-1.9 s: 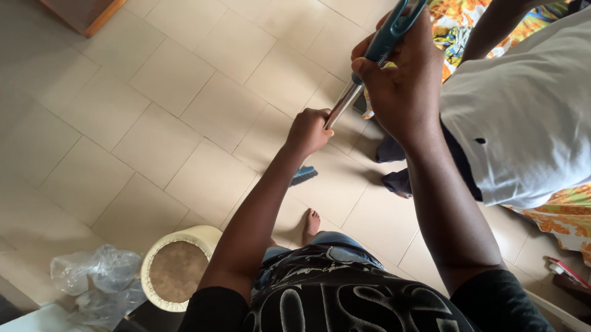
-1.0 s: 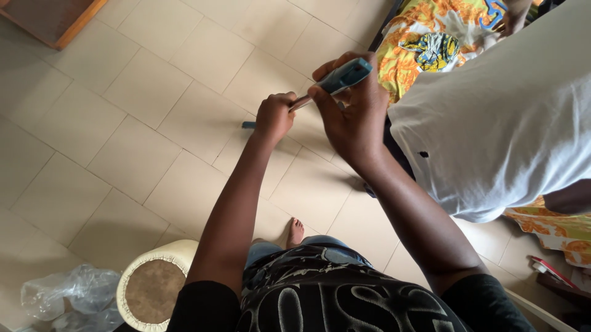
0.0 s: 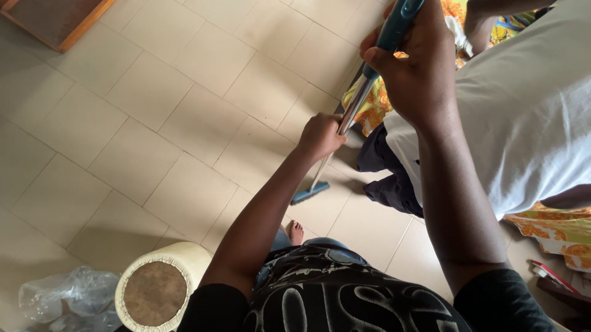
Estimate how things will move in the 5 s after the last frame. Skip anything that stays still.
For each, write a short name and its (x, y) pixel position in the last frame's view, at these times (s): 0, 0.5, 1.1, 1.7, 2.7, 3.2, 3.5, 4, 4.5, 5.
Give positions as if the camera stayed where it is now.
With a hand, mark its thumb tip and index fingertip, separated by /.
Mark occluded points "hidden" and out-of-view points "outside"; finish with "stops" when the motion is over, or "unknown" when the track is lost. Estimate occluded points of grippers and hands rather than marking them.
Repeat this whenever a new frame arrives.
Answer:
broom with metal pole and teal grip and head: (343, 129) (330, 99) (317, 87) (312, 103) (290, 107) (290, 105) (305, 105) (327, 141) (336, 122) (350, 115)
left hand: (346, 141)/(343, 133) (332, 110)/(331, 101) (312, 97)/(314, 93) (306, 111)/(307, 116) (288, 115)/(291, 116) (292, 112)/(291, 112) (306, 116)/(312, 107) (327, 155)/(323, 149) (331, 132)/(329, 126) (338, 122)/(336, 118)
right hand: (373, 54)/(393, 23) (368, 49)/(388, 19) (346, 60)/(368, 35) (359, 26)/outside (291, 68)/(316, 46) (288, 79)/(312, 54) (325, 57)/(355, 26) (362, 62)/(390, 36) (363, 84)/(386, 56) (386, 93)/(413, 74)

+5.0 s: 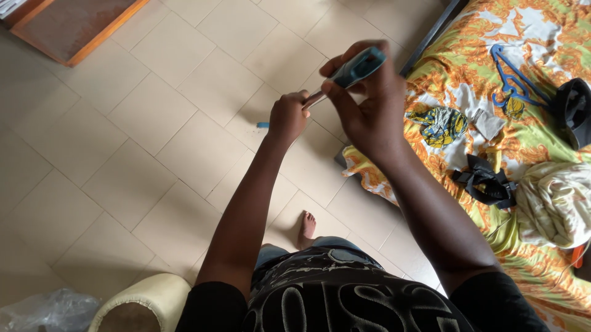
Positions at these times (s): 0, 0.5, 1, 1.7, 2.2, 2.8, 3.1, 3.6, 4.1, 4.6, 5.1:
broom with metal pole and teal grip and head: (307, 103) (331, 122) (333, 132) (318, 109) (326, 110) (300, 129) (284, 132) (275, 130) (273, 130) (282, 133) (296, 148)
left hand: (306, 110)/(304, 106) (332, 135)/(331, 124) (335, 142)/(332, 134) (316, 116)/(314, 106) (320, 117)/(321, 109) (294, 139)/(299, 137) (281, 136)/(285, 140) (276, 129)/(283, 134) (280, 132)/(276, 135) (292, 138)/(290, 134) (299, 152)/(302, 151)
right hand: (326, 81)/(349, 61) (385, 38)/(418, 4) (362, 52)/(386, 20) (350, 79)/(368, 57) (363, 68)/(394, 44) (339, 42)/(376, 17) (328, 62)/(367, 28) (291, 75)/(323, 63) (258, 111)/(276, 95) (280, 107)/(308, 88) (337, 71)/(373, 42)

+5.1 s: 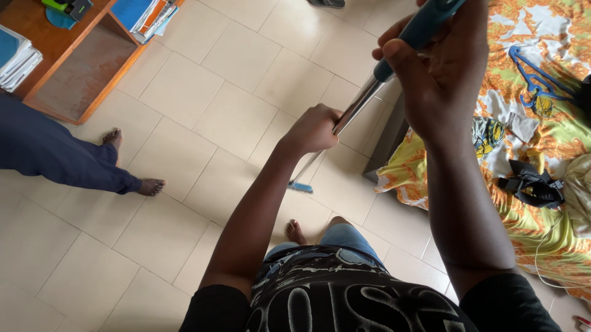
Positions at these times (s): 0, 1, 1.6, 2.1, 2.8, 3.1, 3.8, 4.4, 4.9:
broom with metal pole and teal grip and head: (339, 127) (344, 79) (359, 57) (380, 74) (374, 73) (365, 65) (383, 88) (374, 88) (362, 74)
left hand: (333, 133)/(336, 132) (338, 98)/(339, 89) (347, 73)/(348, 71) (368, 99)/(369, 94) (363, 91)/(364, 83) (355, 82)/(354, 76) (366, 105)/(368, 108) (357, 102)/(363, 103) (347, 87)/(350, 87)
right hand: (390, 42)/(428, 6) (381, 25)/outside (393, 16)/outside outside (426, 0)/outside (403, 28)/(427, 4) outside (428, 16)/(455, 1) (404, 32)/(426, 9)

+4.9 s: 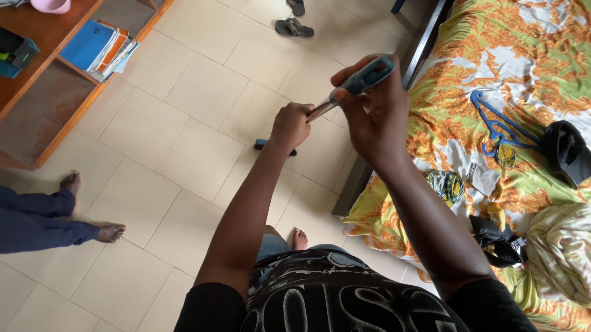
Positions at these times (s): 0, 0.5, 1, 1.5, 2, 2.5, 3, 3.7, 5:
broom with metal pole and teal grip and head: (311, 116) (302, 101) (307, 108) (296, 124) (293, 108) (316, 111) (352, 176) (347, 172) (390, 69)
left hand: (306, 119)/(308, 118) (299, 105)/(301, 105) (303, 114)/(305, 117) (293, 132)/(291, 137) (290, 116)/(293, 116) (316, 122)/(315, 118) (351, 183)/(344, 176) (344, 169)/(345, 160) (373, 90)/(372, 81)
right hand: (339, 91)/(358, 70) (319, 84)/(333, 63) (340, 43)/(374, 19) (334, 61)/(364, 41) (297, 88)/(315, 67) (341, 80)/(375, 54) (411, 103)/(453, 50) (406, 147)/(435, 122) (466, 2)/outside

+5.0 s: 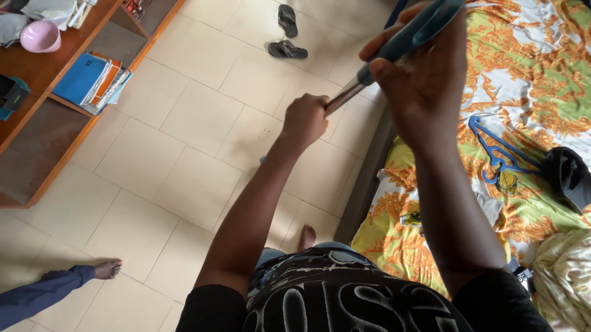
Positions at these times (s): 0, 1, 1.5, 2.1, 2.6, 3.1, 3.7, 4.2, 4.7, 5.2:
broom with metal pole and teal grip and head: (329, 109) (309, 124) (306, 123) (325, 161) (303, 145) (291, 133) (313, 143) (373, 156) (394, 135) (380, 126)
left hand: (328, 121)/(326, 112) (305, 128)/(307, 122) (299, 121)/(300, 120) (320, 155)/(323, 155) (300, 142)/(304, 141) (290, 131)/(293, 128) (313, 136)/(319, 133) (370, 167)/(359, 158) (382, 143)/(378, 141) (363, 130)/(365, 130)
right hand: (372, 59)/(408, 26) (334, 104)/(355, 79) (338, 114)/(365, 94) (359, 113)/(390, 77) (325, 113)/(350, 93) (312, 124)/(336, 107) (338, 116)/(387, 80) (417, 106)/(466, 75) (439, 90)/(479, 57) (430, 90)/(463, 60)

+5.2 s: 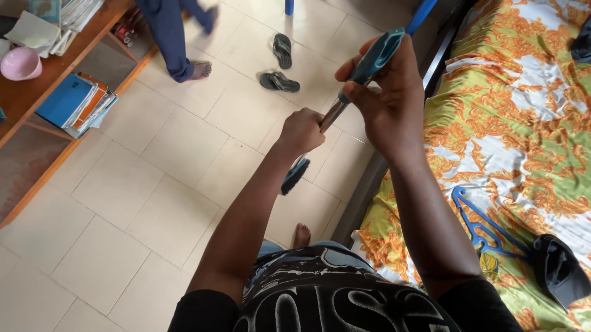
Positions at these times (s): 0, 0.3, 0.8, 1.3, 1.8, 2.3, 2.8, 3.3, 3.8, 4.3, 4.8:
broom with metal pole and teal grip and head: (323, 126) (318, 118) (307, 103) (305, 100) (296, 113) (282, 87) (280, 81) (285, 90) (281, 94) (286, 119) (287, 127)
left hand: (319, 133)/(321, 133) (311, 126)/(316, 125) (296, 109)/(302, 107) (298, 113)/(302, 114) (297, 130)/(299, 126) (283, 98)/(288, 92) (280, 94)/(286, 87) (285, 103)/(289, 98) (282, 107)/(286, 100) (291, 127)/(289, 126) (292, 127)/(292, 122)
right hand: (348, 88)/(367, 59) (346, 83)/(366, 55) (339, 85)/(366, 62) (319, 30)/outside (298, 32)/(310, 6) (293, 39)/(300, 17) (284, 50)/(297, 29) (289, 60)/(300, 36) (282, 80)/(294, 56) (287, 126)/(298, 104) (292, 137)/(304, 118)

